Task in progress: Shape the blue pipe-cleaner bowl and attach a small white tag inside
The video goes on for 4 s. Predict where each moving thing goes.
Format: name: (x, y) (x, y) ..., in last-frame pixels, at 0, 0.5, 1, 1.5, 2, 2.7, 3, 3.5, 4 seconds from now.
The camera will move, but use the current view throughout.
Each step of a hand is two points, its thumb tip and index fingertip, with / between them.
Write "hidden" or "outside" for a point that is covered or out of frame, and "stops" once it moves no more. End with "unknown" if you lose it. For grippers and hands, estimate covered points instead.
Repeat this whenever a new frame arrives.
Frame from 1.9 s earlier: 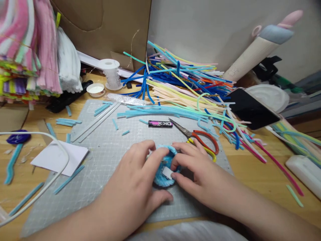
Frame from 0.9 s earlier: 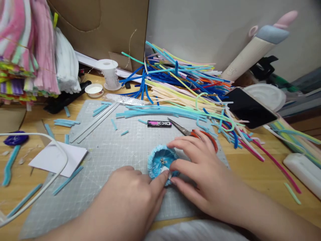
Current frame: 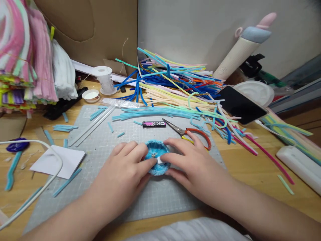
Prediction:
blue pipe-cleaner bowl: (156, 158) (156, 158) (154, 159) (155, 167) stops
small white tag: (160, 160) (160, 161) (160, 161) (155, 175) hidden hidden hidden (148, 169) (149, 168)
left hand: (150, 168)/(157, 164) (149, 168)/(157, 166) (148, 160)/(152, 151) (148, 162)/(152, 146) (153, 183)/(155, 180) (145, 179)/(153, 177) (144, 181)/(156, 170) (142, 182)/(158, 170) (144, 182)/(159, 168)
right hand: (168, 167)/(162, 162) (167, 167)/(162, 164) (164, 170)/(160, 165) (170, 166)/(165, 161) (167, 163)/(167, 162) (166, 166)/(153, 162) (168, 164)/(154, 162) (167, 163)/(159, 163) (170, 165)/(156, 164)

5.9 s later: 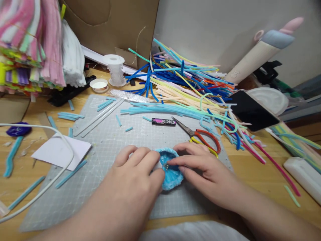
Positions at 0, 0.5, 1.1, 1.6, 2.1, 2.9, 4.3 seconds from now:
left hand: (162, 183)/(162, 182) (165, 168)/(169, 168) (166, 167)/(170, 167) (168, 171)/(171, 174) (168, 174)/(167, 178) (166, 177)/(167, 180) (166, 173)/(168, 179)
right hand: (182, 167)/(168, 166) (183, 173)/(167, 167) (184, 170)/(170, 167) (184, 168)/(168, 166) (183, 170)/(167, 168) (183, 170)/(168, 164) (178, 180)/(168, 169)

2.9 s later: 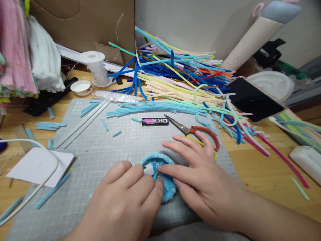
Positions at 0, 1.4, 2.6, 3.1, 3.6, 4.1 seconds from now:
left hand: (155, 189)/(158, 191) (156, 184)/(159, 190) (153, 178)/(159, 179) (153, 176)/(159, 180) stops
right hand: (175, 178)/(158, 172) (170, 190)/(159, 177) (179, 189)/(163, 183) (176, 195)/(162, 187) (175, 195)/(163, 188) (171, 197)/(162, 184)

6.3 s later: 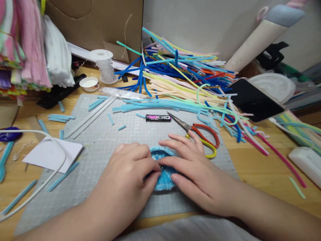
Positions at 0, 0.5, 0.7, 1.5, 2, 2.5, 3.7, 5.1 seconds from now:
left hand: (157, 169)/(159, 176) (156, 164)/(160, 161) (159, 165)/(165, 162) (157, 159)/(161, 155) (158, 168)/(162, 172) (155, 175)/(165, 180) (161, 179)/(162, 183) (159, 179)/(163, 185)
right hand: (174, 174)/(160, 165) (178, 177)/(163, 175) (179, 174)/(164, 173) (178, 170)/(164, 170) (180, 169)/(163, 168) (179, 172)/(162, 171) (182, 178)/(164, 177) (179, 172)/(163, 173)

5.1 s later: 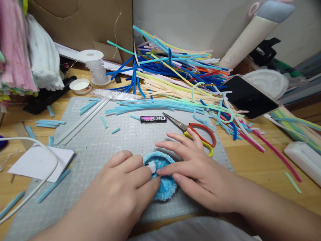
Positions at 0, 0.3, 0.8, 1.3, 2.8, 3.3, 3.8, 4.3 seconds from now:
blue pipe-cleaner bowl: (160, 176) (160, 176) (159, 176) (159, 178) (160, 169) stops
small white tag: (151, 167) (151, 167) (148, 170) (150, 180) (165, 173) stops
left hand: (154, 185)/(159, 190) (156, 184)/(161, 189) (150, 173)/(154, 171) (159, 185)/(158, 174) (166, 189)/(164, 178) (163, 188)/(163, 176) stops
right hand: (175, 175)/(158, 177) (174, 176)/(158, 177) (179, 173)/(164, 176) (175, 176)/(164, 157) (178, 169)/(162, 167) (176, 169)/(162, 168) (174, 168)/(163, 171) (172, 169)/(160, 170)

